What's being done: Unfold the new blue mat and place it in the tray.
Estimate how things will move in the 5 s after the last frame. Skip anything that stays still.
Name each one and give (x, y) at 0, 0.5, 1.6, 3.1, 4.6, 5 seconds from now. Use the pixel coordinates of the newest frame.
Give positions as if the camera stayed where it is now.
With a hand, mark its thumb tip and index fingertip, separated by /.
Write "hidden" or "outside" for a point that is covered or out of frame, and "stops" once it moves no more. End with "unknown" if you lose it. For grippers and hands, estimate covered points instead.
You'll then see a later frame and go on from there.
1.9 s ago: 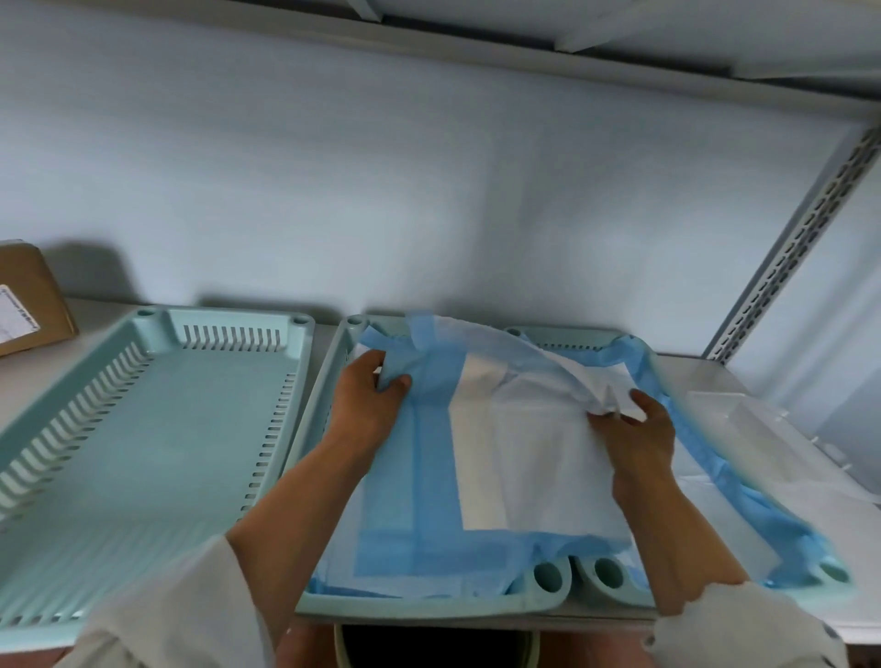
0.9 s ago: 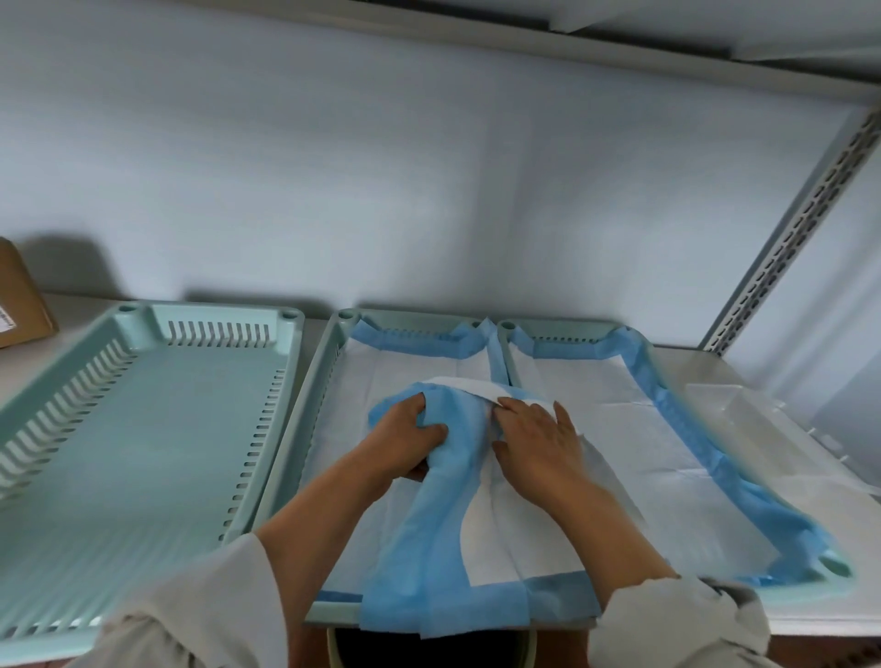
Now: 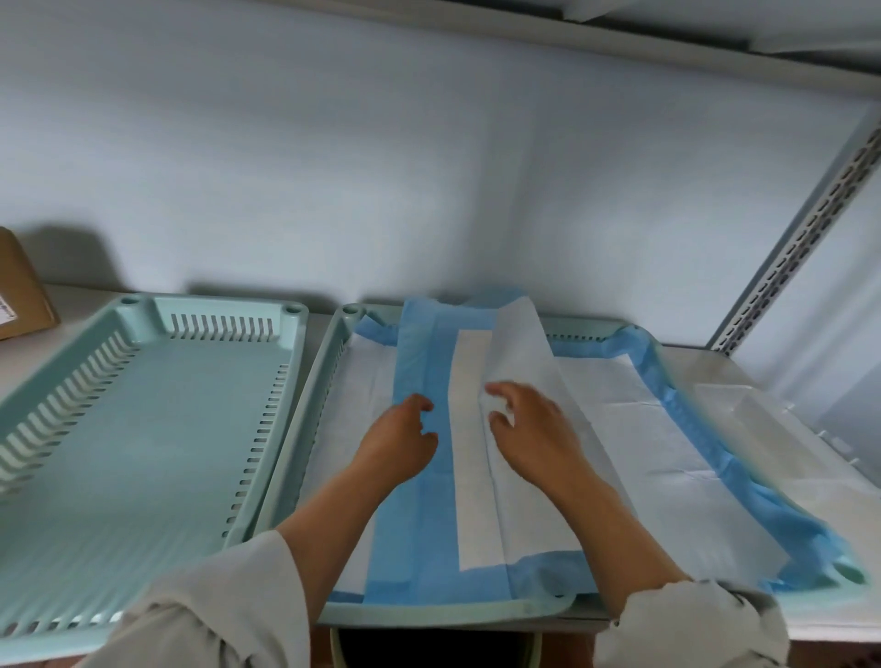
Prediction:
white pad with blue border: (489, 448) (486, 445) (428, 457) (386, 441) (421, 463) (384, 495)
left hand: (434, 432)/(427, 396) (464, 471)/(458, 469) (237, 472)/(263, 416) (561, 560)/(558, 495) (428, 441)/(439, 444) (323, 465)/(350, 473)
right hand: (494, 410)/(494, 372) (459, 473)/(464, 447) (296, 592)/(325, 539) (548, 498)/(568, 487) (545, 617)/(551, 625) (437, 525)/(454, 535)

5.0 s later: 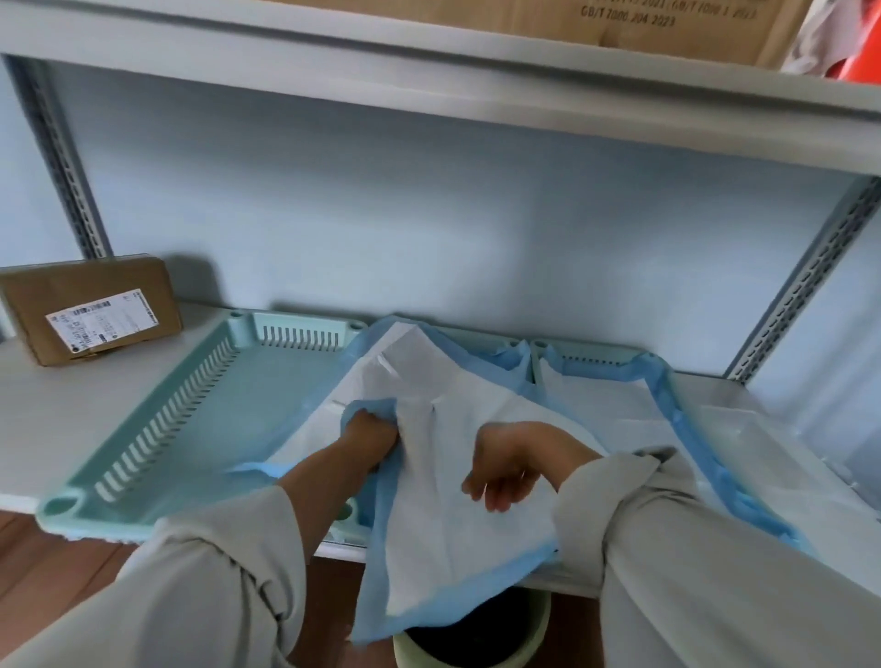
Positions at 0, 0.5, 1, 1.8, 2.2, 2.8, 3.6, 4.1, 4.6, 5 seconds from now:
white pad with blue border: (427, 461) (423, 485) (418, 497) (452, 475) (461, 484) (464, 287) (447, 411) (447, 426) stops
left hand: (385, 436)/(404, 443) (309, 364)/(296, 354) (403, 397)/(393, 394) (392, 340)/(407, 333) (478, 382)/(468, 375) (495, 282)/(522, 286) (385, 426)/(413, 419) (486, 465)/(482, 442) (547, 521)/(532, 491) (475, 397)/(473, 386)
right hand: (465, 487)/(477, 495) (407, 420)/(406, 406) (435, 418)/(431, 401) (563, 418)/(561, 417) (549, 371)/(595, 357) (583, 308)/(592, 299) (498, 448)/(500, 467) (469, 528)/(461, 520) (580, 467)/(592, 451) (547, 414)/(555, 447)

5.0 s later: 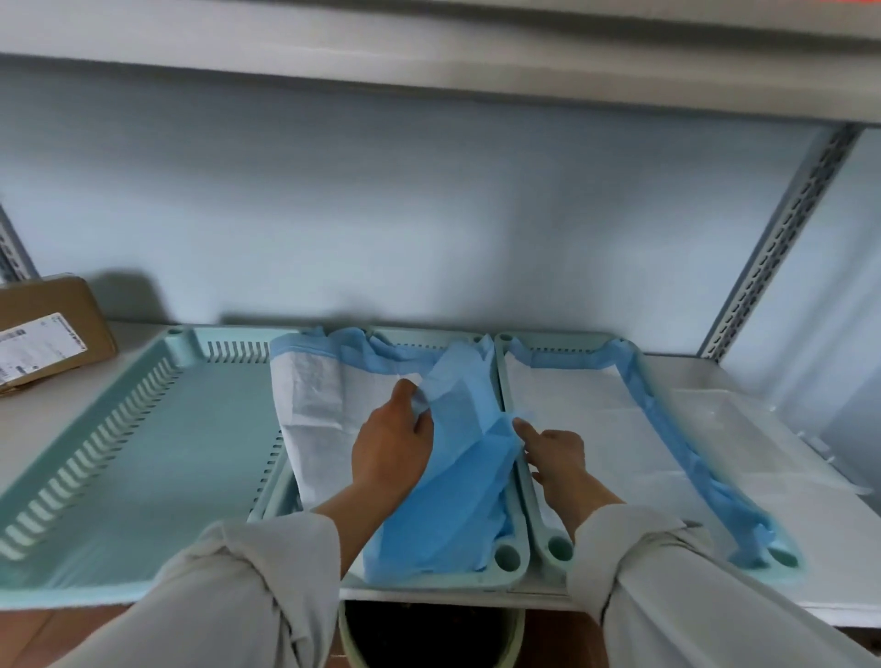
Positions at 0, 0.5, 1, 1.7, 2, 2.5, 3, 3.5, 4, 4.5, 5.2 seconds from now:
white pad with blue border: (392, 441) (399, 445) (412, 490) (419, 498) (425, 515) (409, 476) (392, 474) (377, 478) (378, 489) (388, 492) (388, 506)
left hand: (419, 404)/(417, 391) (439, 431)/(427, 427) (484, 508)/(467, 483) (498, 544)/(464, 531) (386, 458)/(380, 438) (349, 415)/(339, 379) (331, 379)/(337, 388) (319, 393)/(320, 405) (286, 403)/(274, 399) (290, 413)/(265, 372) (293, 432)/(291, 402)
right hand: (506, 413)/(519, 446) (494, 420)/(492, 434) (551, 522)/(544, 520) (561, 566)/(567, 548) (537, 456)/(542, 452) (477, 425)/(478, 421) (465, 427)/(469, 415) (336, 430)/(349, 404) (456, 448)/(466, 444) (469, 433)/(474, 427) (466, 449)/(473, 442)

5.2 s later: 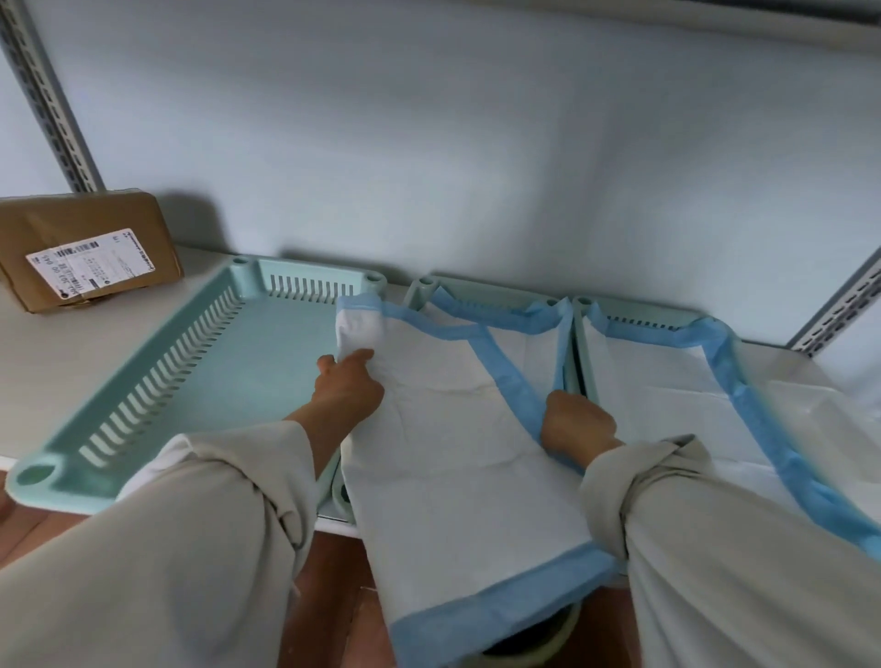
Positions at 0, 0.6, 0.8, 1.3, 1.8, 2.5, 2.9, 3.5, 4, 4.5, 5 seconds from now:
white pad with blue border: (461, 468) (474, 475) (474, 477) (485, 509) (479, 493) (461, 491) (461, 474) (345, 424) (275, 380) (269, 374) (243, 394)
left hand: (370, 381)/(367, 350) (458, 493)/(443, 470) (469, 492)/(449, 459) (416, 469)/(392, 425) (395, 394)/(378, 392) (363, 393)/(361, 381) (333, 394)/(339, 403) (246, 405)/(246, 393) (173, 365)/(203, 337) (175, 358)/(160, 355) (127, 413)/(155, 393)
right hand: (547, 421)/(552, 415) (591, 452)/(603, 452) (578, 485)/(606, 468) (603, 528)/(612, 469) (551, 428)/(559, 414) (533, 451)/(555, 423) (542, 392)/(548, 401) (423, 408)/(446, 389) (345, 362)/(365, 347) (342, 372)/(354, 358) (302, 398)/(313, 376)

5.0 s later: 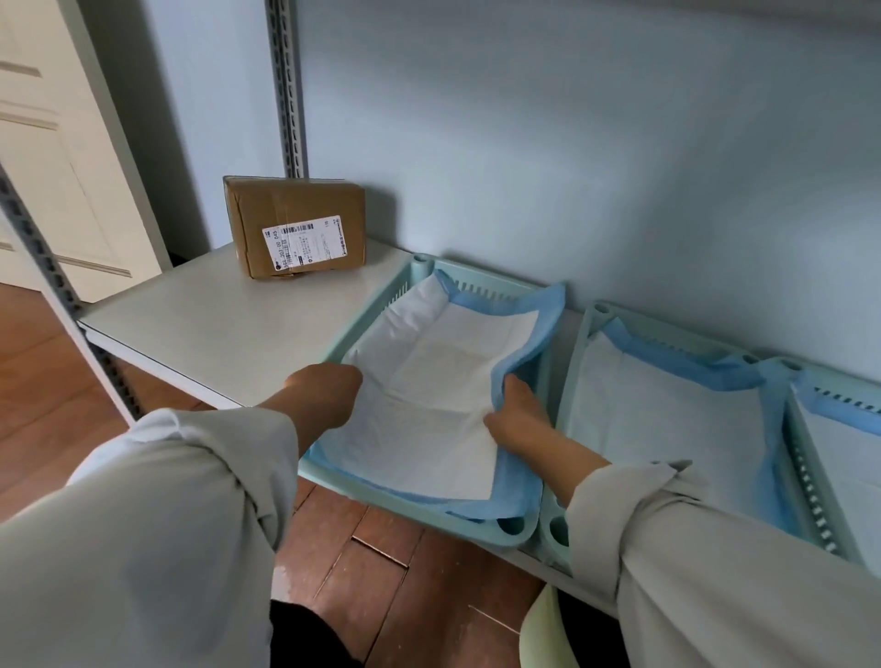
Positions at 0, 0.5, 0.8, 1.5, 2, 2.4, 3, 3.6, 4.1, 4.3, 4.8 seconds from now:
white pad with blue border: (434, 393) (437, 387) (434, 392) (440, 392) (438, 401) (456, 420) (461, 404) (465, 402) (466, 407) (450, 409) (440, 390)
left hand: (339, 389)/(355, 373) (344, 409)/(353, 396) (337, 403)/(348, 385) (381, 476)/(368, 385) (429, 433)/(407, 364) (453, 364)/(446, 335) (448, 349)/(421, 303) (457, 329)/(437, 296) (465, 334)/(447, 307) (449, 400)/(434, 344) (421, 498)/(415, 397)
right hand: (492, 410)/(498, 388) (507, 410)/(532, 358) (517, 417)/(517, 396) (456, 520)/(465, 509) (473, 446)/(465, 413) (446, 390)/(451, 352) (446, 360)/(472, 331) (470, 337)/(497, 316) (477, 355)/(483, 325) (467, 400)/(486, 365) (461, 490)/(457, 435)

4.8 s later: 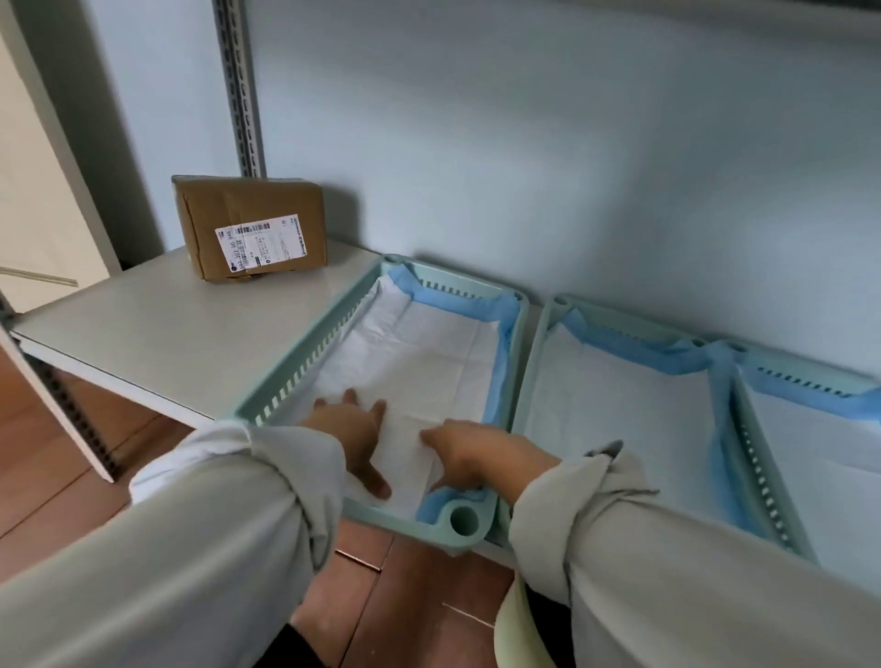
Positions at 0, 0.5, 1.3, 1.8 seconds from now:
mint green plastic tray: (392, 393) (383, 396) (422, 378) (430, 389)
mint green plastic tray: (626, 434) (626, 434) (645, 446) (628, 442)
left hand: (388, 495)/(381, 394) (514, 449)/(507, 441) (534, 450)/(536, 438) (684, 526)/(674, 483)
right hand: (428, 484)/(424, 430) (563, 601)/(552, 500) (637, 589)/(582, 544) (840, 583)/(839, 558)

